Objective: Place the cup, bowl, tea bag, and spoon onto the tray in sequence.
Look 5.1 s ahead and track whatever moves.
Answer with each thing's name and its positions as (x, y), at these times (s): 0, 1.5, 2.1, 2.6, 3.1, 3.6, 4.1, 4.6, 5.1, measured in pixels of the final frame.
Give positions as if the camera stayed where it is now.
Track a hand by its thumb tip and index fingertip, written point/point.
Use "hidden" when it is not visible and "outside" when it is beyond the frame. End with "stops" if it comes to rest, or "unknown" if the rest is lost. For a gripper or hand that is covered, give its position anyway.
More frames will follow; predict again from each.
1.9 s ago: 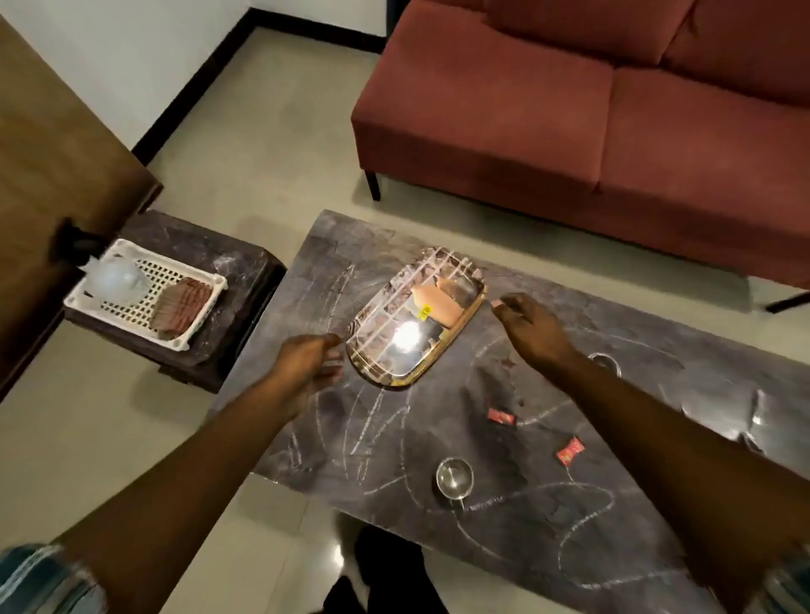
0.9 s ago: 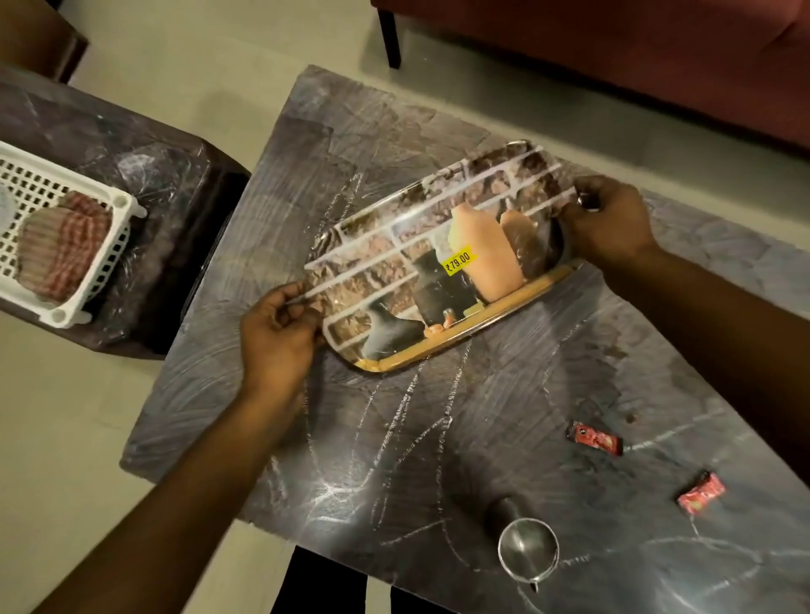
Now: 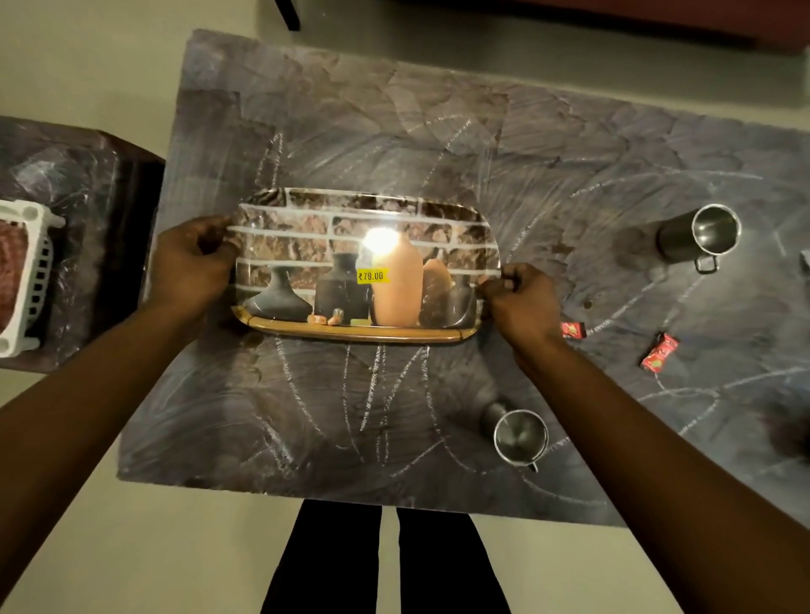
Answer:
small steel cup: (519, 436) (292, 230) (277, 212) stops
small steel cup: (702, 234) (702, 234) (702, 234) (702, 234) (702, 234) (667, 225) (400, 206) (354, 219) (351, 215)
left hand: (228, 241)/(226, 222) (268, 230)/(272, 229) (247, 210)/(240, 202) (472, 207)/(478, 186) (697, 252)/(678, 236) (644, 227)/(640, 209) (377, 217)/(396, 217) (329, 230)/(341, 228) (333, 231)/(337, 229)
right hand: (484, 282)/(486, 278) (313, 224)/(310, 227) (294, 202)/(303, 206) (623, 211)/(615, 210) (751, 241)/(755, 221) (705, 218)/(680, 211) (424, 196)/(419, 180) (374, 210)/(361, 211) (371, 208)/(372, 195)

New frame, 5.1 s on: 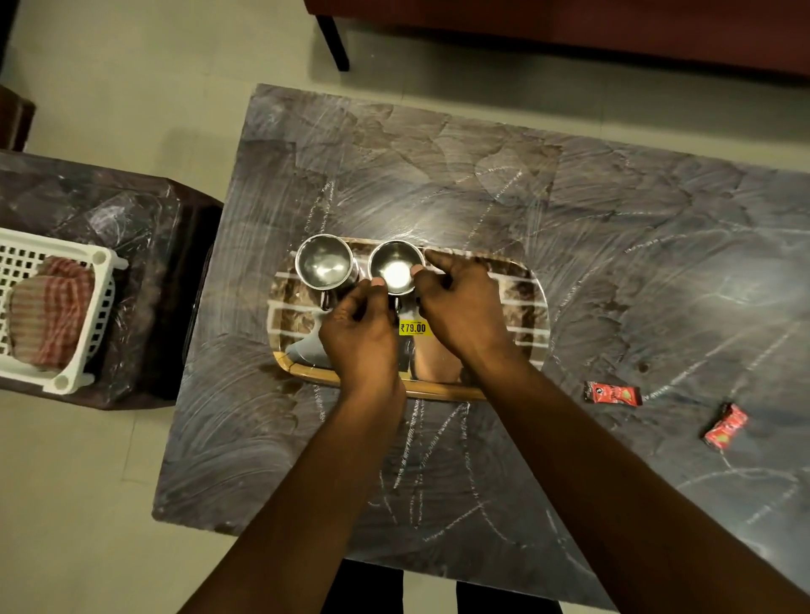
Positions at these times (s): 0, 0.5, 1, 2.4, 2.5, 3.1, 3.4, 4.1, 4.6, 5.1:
white bowl: outside outside outside (672, 372) (612, 364) (360, 348) (363, 340) (355, 339) stops
left hand: (380, 284)/(383, 280) (542, 348)/(547, 330) (791, 481)/(786, 453) (643, 371)/(648, 349) (563, 365)/(566, 344) (312, 344)/(318, 333) (315, 331)/(320, 321) (399, 357)/(400, 337) (620, 410)/(611, 368) (595, 383)/(597, 370)
right hand: (419, 264)/(420, 248) (610, 321)/(602, 316) outside (750, 384)/(760, 377) (665, 370)/(661, 356) (395, 349)/(391, 339) (394, 346)/(392, 335) (493, 355)/(491, 337) (645, 401)/(653, 385) (646, 391)/(656, 377)

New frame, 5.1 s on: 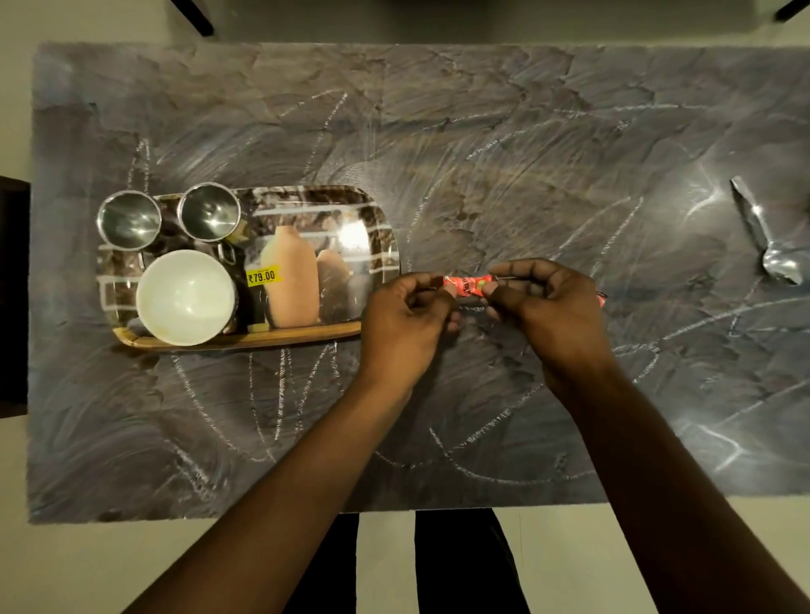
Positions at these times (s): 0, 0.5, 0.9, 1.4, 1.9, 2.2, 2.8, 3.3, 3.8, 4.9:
red tea sachet: (468, 286) (346, 303) (309, 239) (287, 227) stops
red tea sachet: (601, 300) (601, 300) (601, 300) (601, 300) (601, 300) (601, 300) (585, 304) (521, 267) (333, 238) (328, 224)
left hand: (440, 293)/(441, 280) (327, 281)/(342, 278) (300, 289)/(277, 251) (305, 285)/(282, 246) (310, 276)/(291, 237) (400, 274)/(397, 240) (571, 334)/(590, 307) (503, 290)/(517, 283) (327, 267)/(332, 260) (330, 260)/(331, 257)
right hand: (486, 289)/(492, 273) (351, 315)/(353, 306) (313, 236)/(314, 240) (293, 223)/(292, 227) (312, 222)/(312, 222) (477, 250)/(479, 243) (595, 322)/(603, 302) (524, 282)/(524, 279) (340, 224)/(341, 224) (360, 186)/(357, 197)

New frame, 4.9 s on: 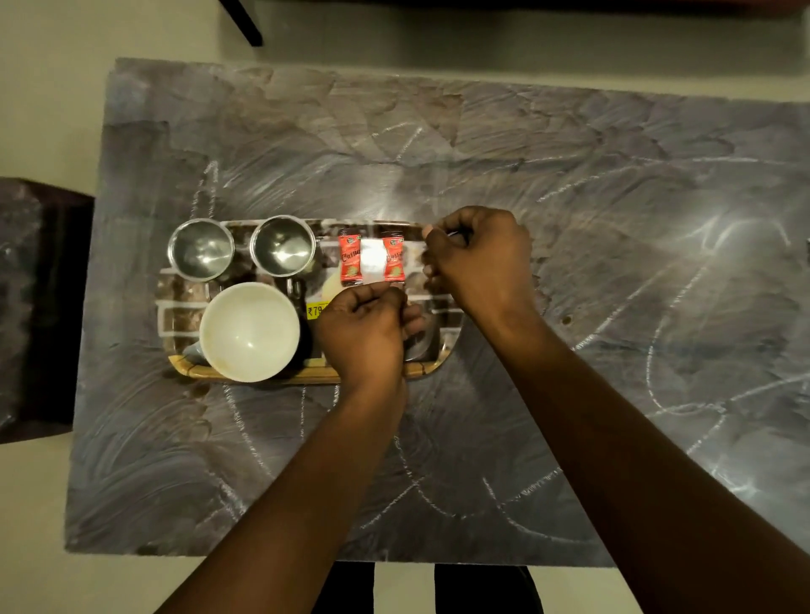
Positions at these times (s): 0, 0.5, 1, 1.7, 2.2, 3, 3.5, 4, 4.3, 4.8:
steel spoon: outside outside outside (609, 289) (387, 310) (379, 305) stops
left hand: (394, 298)/(394, 294) (635, 306)/(635, 290) outside/(805, 299) (585, 291)/(590, 291) (372, 317)/(379, 318) (372, 311)/(376, 313) (387, 303)/(395, 317) (669, 288)/(658, 283) outside outside
right hand: (436, 228)/(432, 239) (780, 354)/(777, 356) outside (654, 305)/(652, 304) (442, 304)/(441, 305) (436, 293)/(435, 286) (459, 293)/(457, 283) (784, 328)/(779, 322) outside outside

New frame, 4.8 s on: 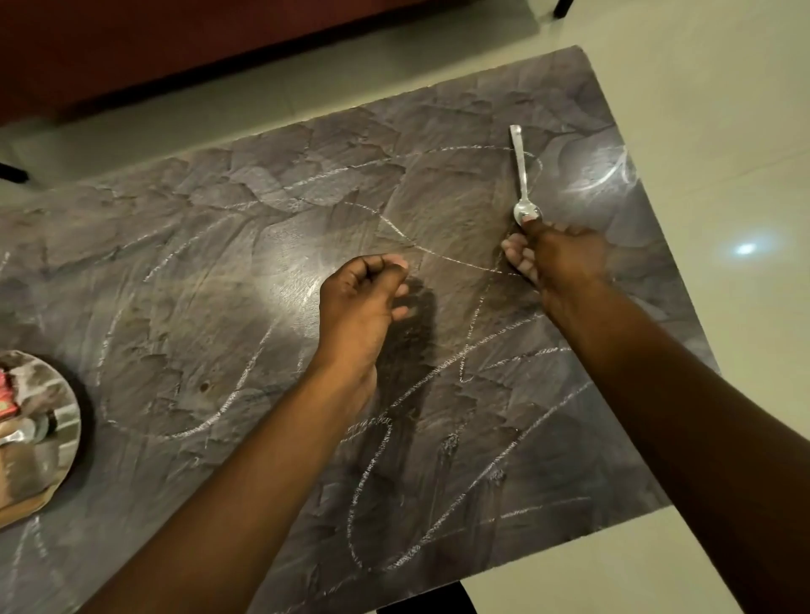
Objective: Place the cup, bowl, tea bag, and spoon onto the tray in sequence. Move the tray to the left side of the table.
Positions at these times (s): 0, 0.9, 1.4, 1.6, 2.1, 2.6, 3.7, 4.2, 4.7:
printed serving tray: (25, 437) (25, 437) (25, 437) (25, 437) (25, 437) (25, 437) outside outside outside
red tea sachet: (5, 394) (5, 394) (5, 394) (5, 394) (5, 394) (5, 394) outside outside outside
steel spoon: (19, 433) (19, 433) (19, 433) (19, 433) (19, 433) (19, 433) outside outside outside
steel spoon: (521, 178) (25, 429) outside (1, 483) (2, 486) outside outside outside outside
left hand: (400, 266)/(401, 260) outside/(9, 447) outside outside/(0, 492) outside/(14, 490) outside outside outside outside
right hand: (520, 219)/(521, 231) (91, 427)/(103, 426) (47, 450)/(51, 455) (50, 450)/(58, 448) (49, 461)/(43, 457) (33, 415)/(58, 401) outside outside outside

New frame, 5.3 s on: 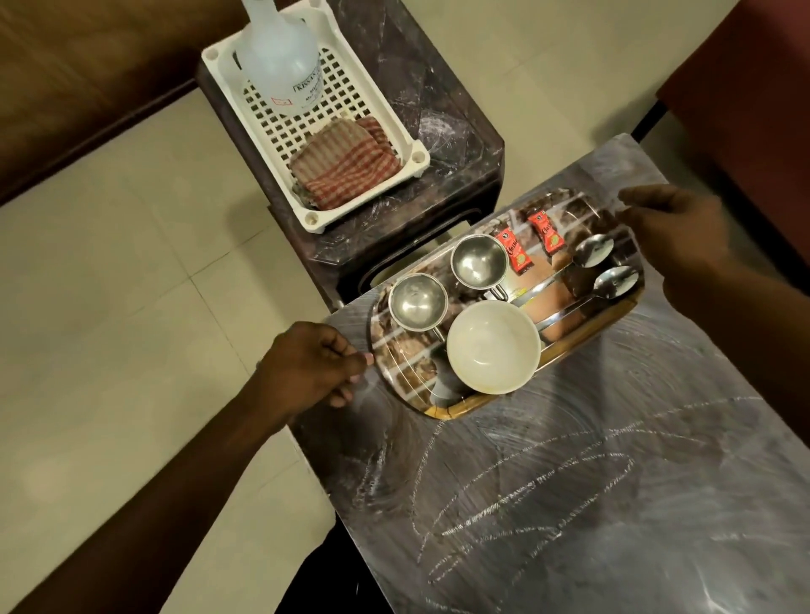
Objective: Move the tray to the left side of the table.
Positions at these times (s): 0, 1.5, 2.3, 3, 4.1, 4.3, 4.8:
white spray bottle with black trigger: (281, 61) (281, 61) (288, 58) outside hidden hidden hidden
red checked cloth: (346, 162) (346, 162) (335, 162) (300, 106) hidden hidden hidden
left hand: (363, 357)/(350, 364) outside (299, 1)/outside outside unknown
right hand: (629, 214)/(624, 191) (241, 184)/(323, 145) (344, 140)/(372, 135) (209, 80)/(318, 36) unknown

